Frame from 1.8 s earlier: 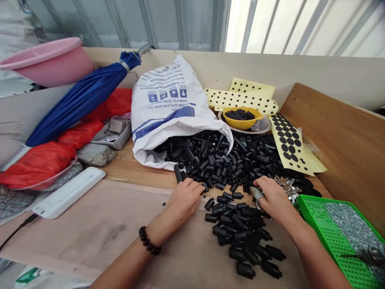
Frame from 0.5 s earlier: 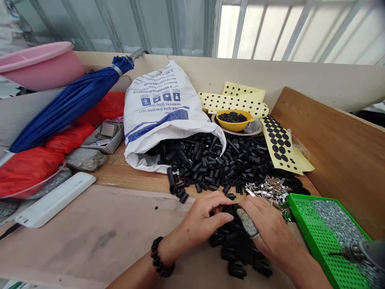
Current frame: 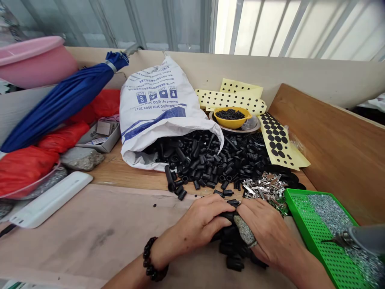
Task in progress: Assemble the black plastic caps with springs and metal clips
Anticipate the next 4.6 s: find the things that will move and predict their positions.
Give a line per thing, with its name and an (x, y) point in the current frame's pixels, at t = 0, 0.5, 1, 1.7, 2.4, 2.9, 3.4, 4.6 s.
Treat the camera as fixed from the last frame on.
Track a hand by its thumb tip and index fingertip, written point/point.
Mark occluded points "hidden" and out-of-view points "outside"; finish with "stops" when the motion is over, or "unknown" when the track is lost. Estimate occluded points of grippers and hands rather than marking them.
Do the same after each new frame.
left hand: (230, 220)/(237, 212) (232, 223)/(240, 214) (232, 224)/(237, 216) (234, 224)/(240, 220) (227, 217)/(233, 213) (228, 221)/(234, 215) (229, 222)/(235, 217) (232, 225)/(238, 218)
right hand: (245, 223)/(238, 226) (243, 223)/(243, 234) (240, 227)/(238, 235) (241, 229)/(242, 239) (238, 225)/(232, 229) (240, 223)/(237, 231) stops

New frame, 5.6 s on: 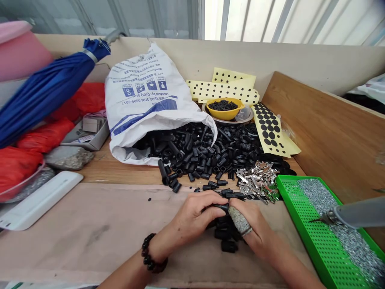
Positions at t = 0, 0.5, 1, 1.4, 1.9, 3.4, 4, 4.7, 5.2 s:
left hand: (223, 209)/(231, 206) (226, 202)/(227, 208) (226, 200)/(226, 207) (227, 204)/(226, 206) (224, 210)/(231, 212) (214, 197)/(219, 198) (238, 181)/(238, 183) (227, 178)/(230, 183) (188, 184)/(187, 185)
right hand: (234, 215)/(231, 222) (234, 221)/(232, 227) (234, 223)/(233, 228) (233, 220)/(229, 227) (232, 213)/(236, 226) (240, 180)/(237, 180) (251, 184)/(245, 181) (248, 184)/(238, 185) (245, 180)/(242, 187)

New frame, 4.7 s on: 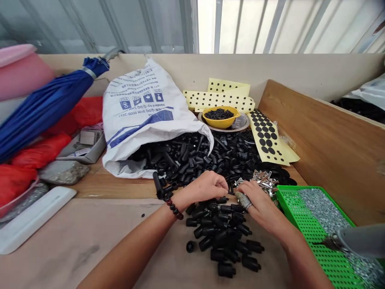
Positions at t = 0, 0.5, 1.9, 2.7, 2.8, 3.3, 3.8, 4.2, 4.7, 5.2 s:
black plastic cap: hidden hidden (218, 216) (219, 222) (219, 222) (220, 221) (219, 223) (222, 227) stops
left hand: (223, 192)/(227, 196) (184, 198)/(183, 199) (220, 221)/(224, 214) (219, 224)/(228, 220) (219, 224)/(227, 218) (219, 224)/(226, 218) (219, 225)/(227, 220) (223, 224)/(227, 224) (224, 224)/(229, 224) (220, 230)/(230, 224)
right hand: (246, 197)/(236, 199) (241, 194)/(239, 201) (232, 222)/(224, 224) (230, 225)/(231, 238) (231, 225)/(231, 238) (231, 228)/(230, 240) (230, 227)/(232, 241) (233, 234)/(228, 242) (235, 232)/(232, 243) (229, 228)/(231, 242)

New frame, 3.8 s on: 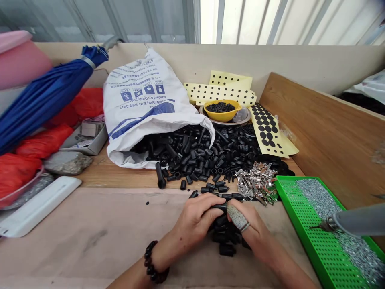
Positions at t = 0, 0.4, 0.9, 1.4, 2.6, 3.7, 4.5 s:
black plastic cap: (221, 208) (223, 211) (226, 210) (225, 210) (223, 192) (229, 203) (221, 197)
left hand: (221, 209)/(228, 205) (225, 208)/(228, 209) (225, 208)/(230, 209) (222, 213)/(231, 207) (214, 193)/(222, 185) (225, 203)/(236, 201) (223, 197)/(227, 194)
right hand: (231, 211)/(232, 224) (234, 217)/(229, 225) (236, 215)/(233, 225) (230, 212)/(232, 225) (234, 198)/(236, 206) (234, 203)/(238, 216) (229, 202)/(227, 211)

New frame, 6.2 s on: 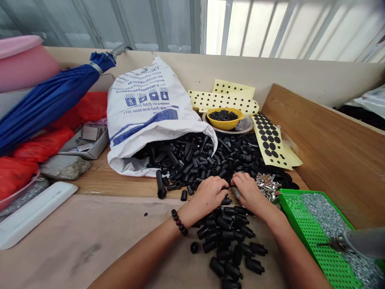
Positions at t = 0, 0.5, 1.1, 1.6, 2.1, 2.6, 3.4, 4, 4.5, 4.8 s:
black plastic cap: hidden hidden hidden (199, 203) (215, 207) (219, 213) (224, 218) (221, 222) (217, 217) (215, 213)
small metal clip: hidden (236, 180) (230, 190) (227, 199) (223, 209) hidden hidden hidden hidden hidden
left hand: (227, 190)/(232, 190) (234, 180)/(235, 178) (186, 200)/(188, 199) (201, 199)/(205, 195) (215, 203)/(216, 199) (221, 215)/(221, 212) (224, 225)/(230, 218) (223, 226)/(229, 220) (218, 219)/(225, 215) (217, 218)/(223, 213)
right hand: (242, 190)/(232, 187) (244, 187)/(236, 183) (239, 194)/(236, 201) (227, 217)/(218, 221) (234, 217)/(225, 221) (230, 221)/(230, 232) (233, 221)/(237, 234) (233, 226)/(229, 235) (229, 221)/(229, 234) (230, 225)/(223, 229)

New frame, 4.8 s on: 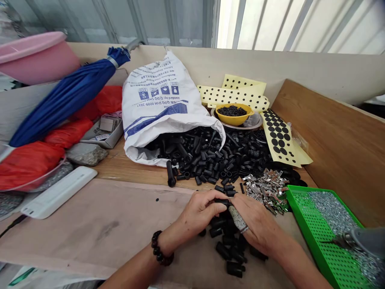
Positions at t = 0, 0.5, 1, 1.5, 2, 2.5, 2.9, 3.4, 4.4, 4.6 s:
black plastic cap: hidden hidden hidden hidden hidden hidden hidden (191, 229) (191, 220) (194, 221)
small metal clip: hidden hidden hidden hidden hidden hidden hidden (235, 182) (238, 192) (239, 197)
left hand: (225, 206)/(230, 202) (220, 202)/(227, 200) (207, 207)/(212, 206) (211, 208)/(216, 202) (211, 216)/(216, 212) (201, 219)/(208, 217) (212, 194)/(217, 195) (235, 179)/(237, 180) (190, 222)/(192, 221) (193, 218)/(198, 215)
right hand: (236, 213)/(229, 216) (230, 209)/(228, 217) (261, 194)/(250, 189) (233, 213)/(225, 214) (227, 217)/(221, 221) (250, 190)/(246, 188) (249, 191)/(243, 188) (243, 187)/(237, 189) (250, 198)/(243, 200) (249, 200)/(243, 203)

